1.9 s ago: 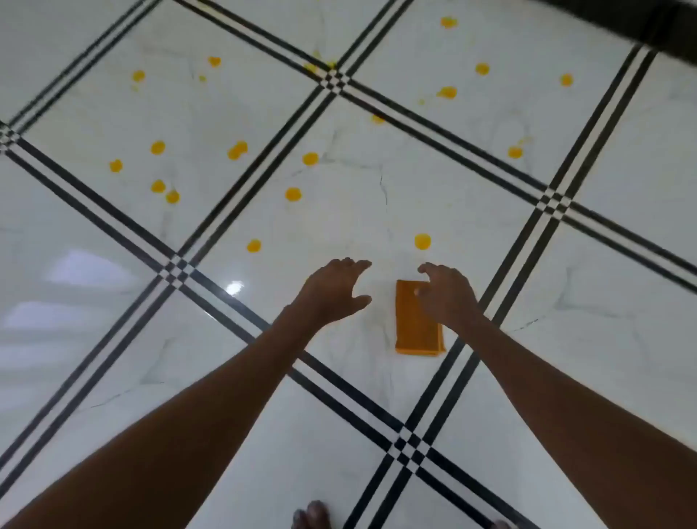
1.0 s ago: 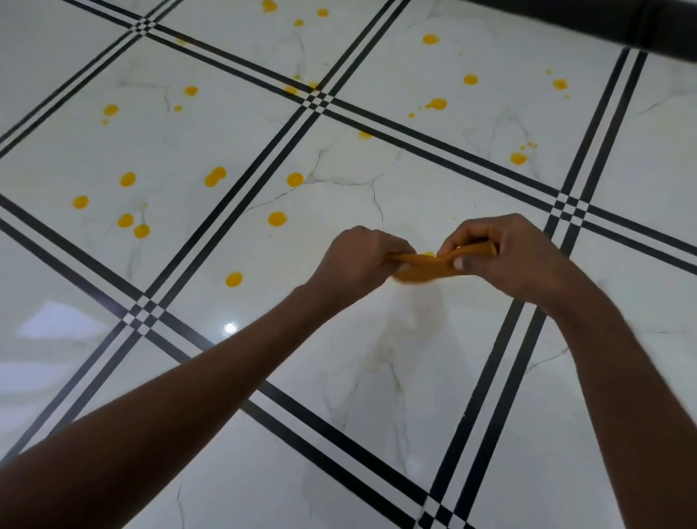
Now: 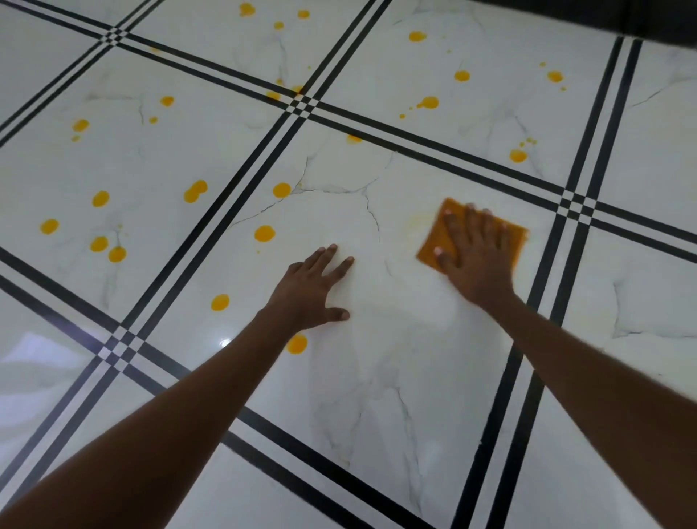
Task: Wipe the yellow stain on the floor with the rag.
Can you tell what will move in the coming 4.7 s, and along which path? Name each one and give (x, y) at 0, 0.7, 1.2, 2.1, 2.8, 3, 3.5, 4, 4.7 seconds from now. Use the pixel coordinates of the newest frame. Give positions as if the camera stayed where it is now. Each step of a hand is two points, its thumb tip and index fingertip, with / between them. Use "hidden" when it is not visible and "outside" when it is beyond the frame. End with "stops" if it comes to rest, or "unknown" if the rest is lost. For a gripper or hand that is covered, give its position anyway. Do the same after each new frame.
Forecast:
orange rag: (472, 244) (424, 281) (417, 325) (365, 385) (245, 309) (304, 259) (278, 204) (312, 183) (286, 256)
left hand: (348, 311)/(349, 253) (352, 312)/(348, 248) (351, 312)/(346, 249) (242, 357)/(230, 317) (204, 399)/(159, 319) (199, 397)/(155, 318) (202, 394)/(154, 317) (223, 352)/(193, 268) (223, 351)/(191, 266)
right hand: (442, 251)/(456, 219) (392, 294)/(401, 251) (376, 335)/(397, 290) (321, 391)/(348, 341) (233, 324)/(228, 288) (285, 269)/(297, 233) (260, 217)/(268, 184) (288, 194)/(301, 165) (264, 275)/(270, 233)

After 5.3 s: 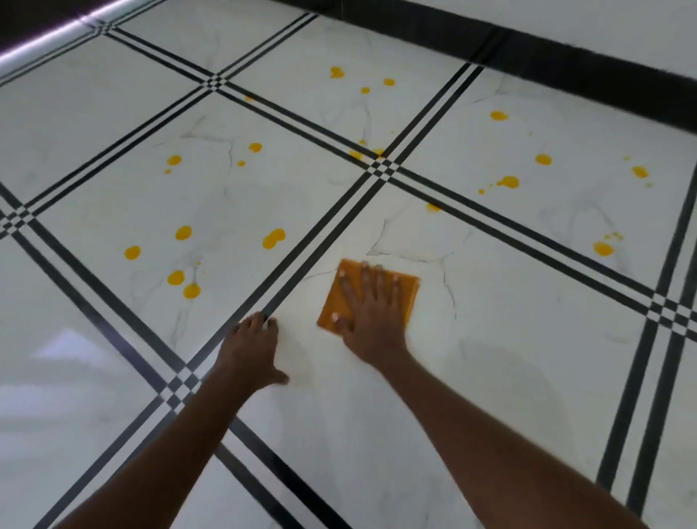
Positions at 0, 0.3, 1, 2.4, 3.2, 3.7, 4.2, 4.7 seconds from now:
orange rag: (369, 302) (490, 304) (461, 301) (377, 254) (492, 263) (525, 307) (493, 253) (494, 253)
left hand: (296, 379)/(278, 306) (349, 367)/(335, 280) (345, 362)/(333, 278) (349, 291)/(324, 265) (392, 284)/(373, 242) (420, 288)/(406, 238) (431, 302)/(425, 248) (435, 303)/(422, 252)
right hand: (338, 317)/(348, 276) (457, 306)/(475, 277) (434, 324)/(427, 278) (354, 272)/(347, 240) (458, 264)/(476, 236) (494, 312)/(514, 277) (465, 255)/(484, 224) (510, 239)/(513, 239)

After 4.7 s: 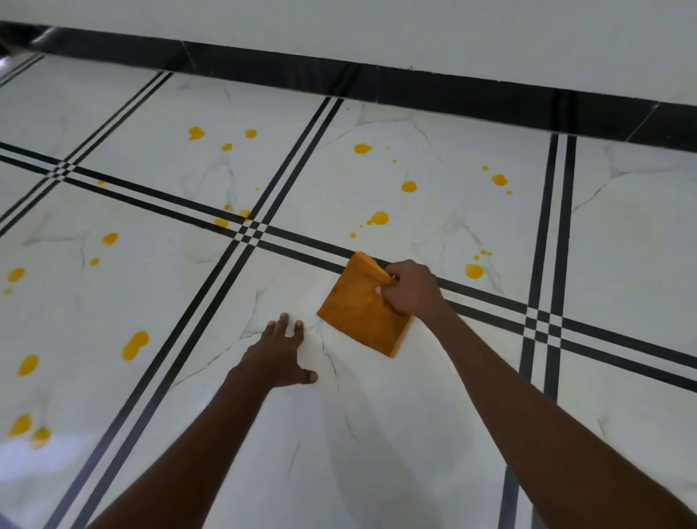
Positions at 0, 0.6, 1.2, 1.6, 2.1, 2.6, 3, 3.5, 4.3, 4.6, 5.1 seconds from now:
orange rag: (367, 304) (445, 306) (392, 268) (515, 279) (490, 262) (469, 257) (415, 194) (470, 182) (408, 199) (454, 161) (433, 156)
left hand: (316, 376)/(300, 317) (321, 358)/(306, 320) (320, 325)/(302, 270) (322, 334)/(307, 257) (314, 300)/(312, 226) (310, 299)/(310, 224) (317, 295)/(314, 222) (329, 250)/(328, 187) stops
right hand: (378, 287)/(384, 285) (416, 302)/(419, 288) (364, 271)/(372, 241) (480, 264)/(504, 245) (460, 256)/(477, 234) (437, 250)/(461, 237) (393, 192)/(409, 176) (441, 175)/(464, 163) (381, 202)/(391, 176) (423, 158)/(444, 145) (408, 150)/(421, 138)

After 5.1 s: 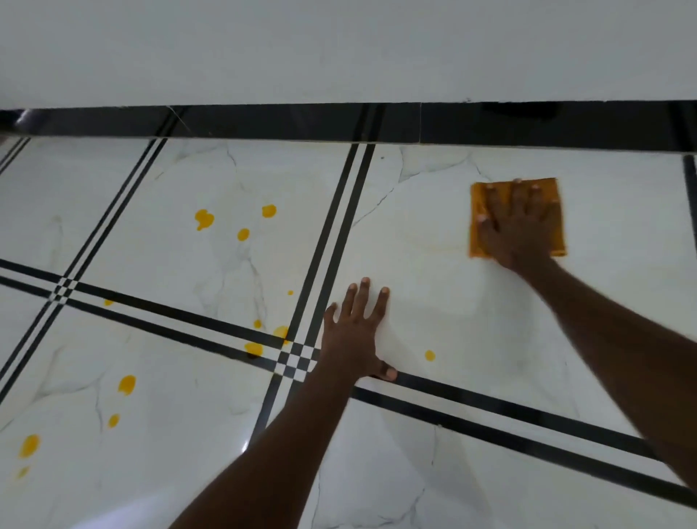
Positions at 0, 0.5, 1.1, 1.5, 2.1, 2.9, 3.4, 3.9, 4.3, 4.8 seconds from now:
orange rag: (517, 218) (544, 275) (531, 294) (501, 398) (430, 279) (440, 292) (436, 351) (355, 338) (391, 304) (399, 375)
left hand: (394, 370)/(383, 286) (395, 370)/(383, 286) (397, 370)/(383, 286) (377, 420)/(351, 331) (362, 369)/(329, 282) (364, 368)/(329, 283) (362, 366)/(327, 302) (307, 479)/(239, 408) (305, 474)/(242, 405) (232, 510)/(220, 455)
right hand: (482, 216)/(494, 191) (511, 275)/(518, 244) (496, 297)/(500, 264) (466, 408)/(459, 360) (402, 291)/(400, 259) (402, 297)/(411, 263) (403, 360)/(405, 319) (329, 359)/(321, 320) (357, 320)/(362, 284) (363, 395)/(365, 349)

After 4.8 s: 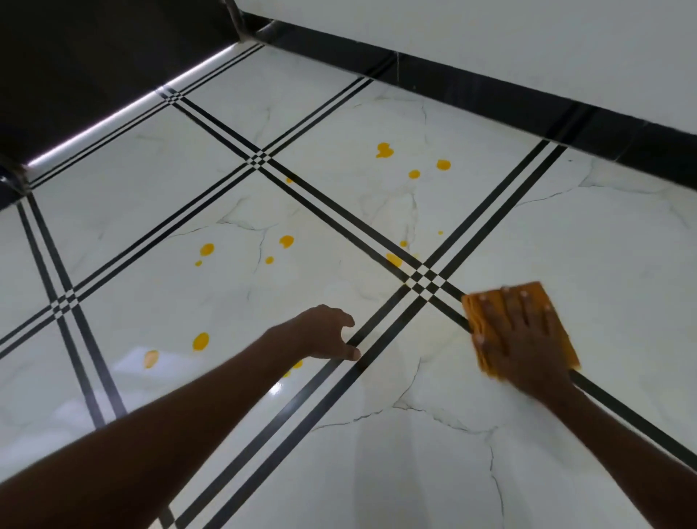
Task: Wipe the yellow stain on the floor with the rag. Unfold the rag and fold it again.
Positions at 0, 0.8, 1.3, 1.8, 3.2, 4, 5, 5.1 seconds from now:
orange rag: (519, 332) (396, 335) (306, 264) (222, 214) (244, 279) (208, 214) (195, 232) (206, 261)
left hand: (356, 350)/(351, 315) (316, 316)/(318, 287) (275, 247)/(275, 240) (124, 230)/(141, 212) (195, 227)/(225, 238) (49, 215)/(51, 189) (42, 193)/(58, 205) (93, 189)/(91, 196)
right hand: (482, 331)/(491, 302) (362, 348)/(369, 312) (288, 235)/(293, 243) (230, 149)/(260, 145) (225, 231)/(226, 228) (320, 125)/(312, 114) (284, 128)/(292, 133) (256, 152)/(266, 159)

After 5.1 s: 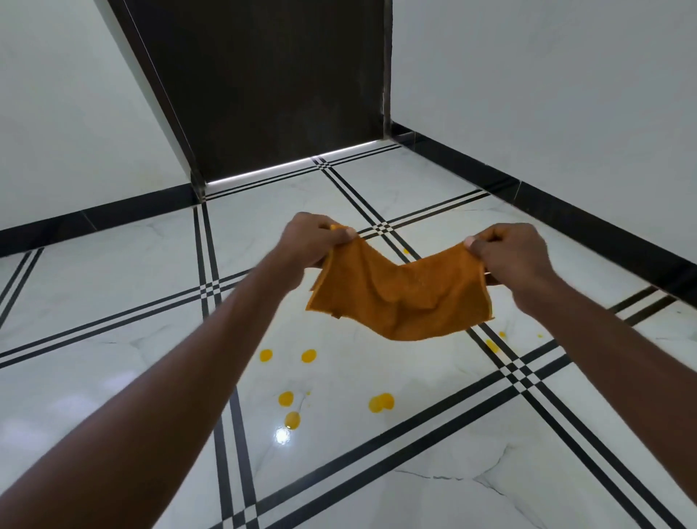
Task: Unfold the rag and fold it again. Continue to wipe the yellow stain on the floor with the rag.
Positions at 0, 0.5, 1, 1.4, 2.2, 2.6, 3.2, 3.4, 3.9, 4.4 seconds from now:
orange rag: (401, 294) (422, 295) (420, 274) (405, 380) (366, 446) (431, 432) (300, 460) (329, 374) (281, 352) (271, 362)
left hand: (356, 230)/(343, 232) (428, 239)/(424, 226) (383, 232)/(383, 233) (343, 359)/(365, 359) (352, 366)/(356, 340) (347, 366)/(352, 342) (235, 378)/(223, 353) stops
right hand: (466, 238)/(469, 243) (462, 225)/(454, 224) (451, 251)/(448, 244) (414, 412)/(411, 398) (344, 445)/(355, 405) (411, 418)/(441, 397) (279, 467)/(290, 418) (313, 375)/(326, 351) (267, 357)/(272, 338) (252, 370)/(253, 342)

